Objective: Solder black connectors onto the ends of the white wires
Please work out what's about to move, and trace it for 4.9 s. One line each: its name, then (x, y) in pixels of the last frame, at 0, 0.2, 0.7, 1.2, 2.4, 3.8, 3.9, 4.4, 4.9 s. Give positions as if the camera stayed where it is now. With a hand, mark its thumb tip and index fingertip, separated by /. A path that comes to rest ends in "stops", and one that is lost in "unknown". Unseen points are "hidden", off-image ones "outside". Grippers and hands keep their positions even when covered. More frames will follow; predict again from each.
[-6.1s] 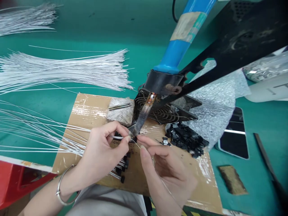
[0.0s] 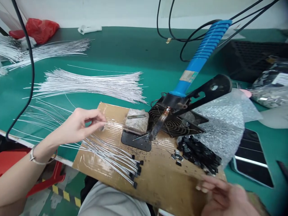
thin silver solder wire: (195, 190) (186, 193) (163, 185) (155, 190) (164, 188) (171, 184) stops
pair of white wires: (79, 111) (86, 127) (87, 135) (82, 130) (85, 134) (95, 134) stops
left hand: (105, 122)/(104, 126) (108, 143)/(107, 148) (114, 152)/(115, 159) (122, 157)/(117, 164) (140, 171)/(138, 183) (144, 160)/(141, 168) (143, 160)/(141, 168) (144, 160)/(140, 168) (142, 160)/(138, 168)

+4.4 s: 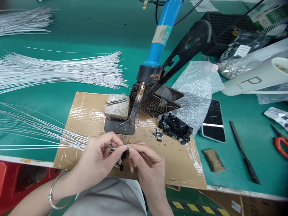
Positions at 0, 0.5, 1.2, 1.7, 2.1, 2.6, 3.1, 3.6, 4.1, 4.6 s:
right hand: (130, 150)/(127, 149) (130, 149)/(127, 151) (132, 149)/(128, 153) (133, 148)/(130, 154) (132, 147)/(130, 154) (131, 147)/(127, 147) (130, 148)/(127, 151) (131, 151)/(130, 156) (132, 150)/(129, 152) (138, 147)/(128, 147)

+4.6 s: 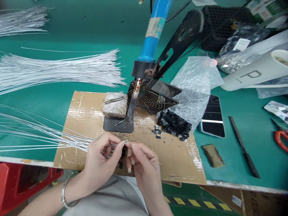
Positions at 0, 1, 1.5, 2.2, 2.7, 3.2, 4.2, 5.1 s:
thin silver solder wire: (148, 159) (176, 153) (249, 153) (265, 158) (208, 169) (188, 162) (158, 158) (152, 157)
pair of white wires: (68, 133) (81, 134) (85, 135) (82, 134) (72, 132) (67, 132) (71, 131) (72, 130)
small black connector: hidden (158, 135) (228, 133) (237, 134) (184, 149) (164, 144) (133, 141) (128, 141)
left hand: (120, 142)/(121, 149) (117, 141)/(111, 139) (120, 141)/(111, 139) (113, 140)/(109, 136) (119, 140)/(119, 143) (118, 138)/(119, 142) (122, 139)/(122, 144) (123, 139)/(122, 145)
right hand: (136, 145)/(127, 145) (161, 138)/(160, 138) (230, 138)/(229, 137) (249, 141)/(248, 140) (183, 145)/(183, 144) (165, 142)/(164, 141) (135, 139)/(132, 141) (132, 139)/(127, 140)

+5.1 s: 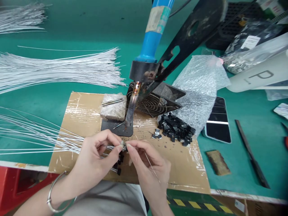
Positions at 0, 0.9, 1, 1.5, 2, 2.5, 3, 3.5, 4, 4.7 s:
thin silver solder wire: (151, 166) (149, 163) (148, 162) (151, 159) (152, 159) (151, 159) (151, 159) (151, 160) (149, 159) (148, 159)
pair of white wires: (65, 136) (66, 132) (66, 131) (67, 127) stops
small black connector: (126, 147) (126, 135) (126, 134) (127, 131) stops
left hand: (120, 145)/(120, 151) (118, 134)/(118, 140) (118, 134)/(118, 139) (119, 130)/(119, 133) (119, 129)/(120, 133) (119, 128)/(120, 133) (119, 129)/(120, 134) stops
right hand: (130, 144)/(125, 146) (138, 143)/(137, 153) (136, 144)/(137, 153) (138, 139)/(138, 149) (139, 137)/(139, 148) (139, 138)/(139, 148) (138, 138)/(140, 148) (139, 137)/(138, 148) (137, 138)/(137, 148) (137, 139)/(137, 148)

